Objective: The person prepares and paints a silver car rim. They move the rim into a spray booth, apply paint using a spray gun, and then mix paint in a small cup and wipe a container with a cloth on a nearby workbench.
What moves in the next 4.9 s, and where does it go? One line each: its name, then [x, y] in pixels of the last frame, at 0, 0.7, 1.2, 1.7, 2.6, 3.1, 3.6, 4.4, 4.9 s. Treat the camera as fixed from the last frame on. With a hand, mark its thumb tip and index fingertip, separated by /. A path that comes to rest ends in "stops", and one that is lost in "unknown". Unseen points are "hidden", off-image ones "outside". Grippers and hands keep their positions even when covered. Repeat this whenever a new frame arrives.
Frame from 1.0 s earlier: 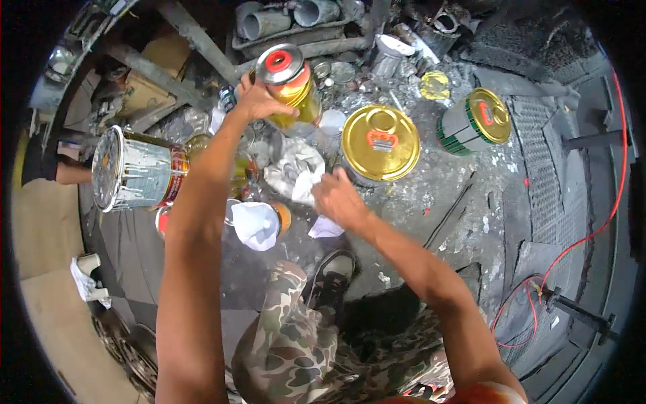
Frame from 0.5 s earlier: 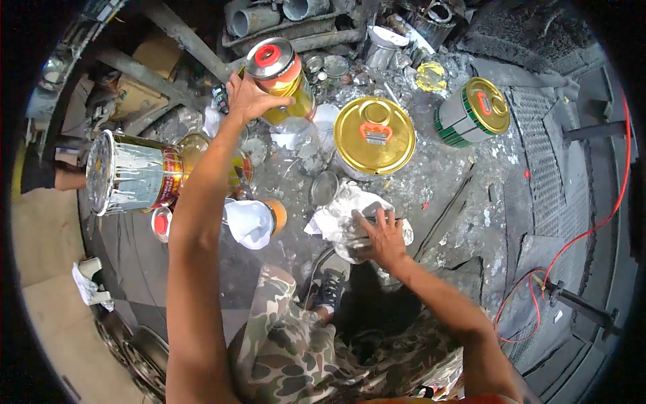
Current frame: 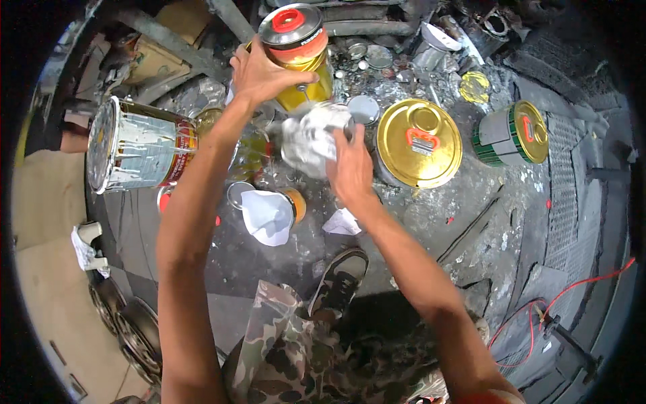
yellow can with red cap: [298, 59] [301, 70] [293, 67] [283, 81] [322, 79] [304, 89] stops
stained white cloth: [314, 138] [314, 138] [288, 137] [345, 100] [327, 185] [425, 259] outside hidden hidden
left hand: [311, 83]/[267, 36] [315, 73]/[266, 33] [303, 64]/[272, 28] [296, 69]/[264, 29] [327, 99]/[283, 51] [278, 89]/[259, 45] [218, 298]/[216, 255] [570, 393]/[549, 393] unknown
right hand: [334, 160]/[333, 134] [322, 168]/[332, 144] [307, 149]/[306, 140] [334, 118]/[340, 110] [340, 208]/[341, 205] [430, 295]/[438, 284] outside unknown

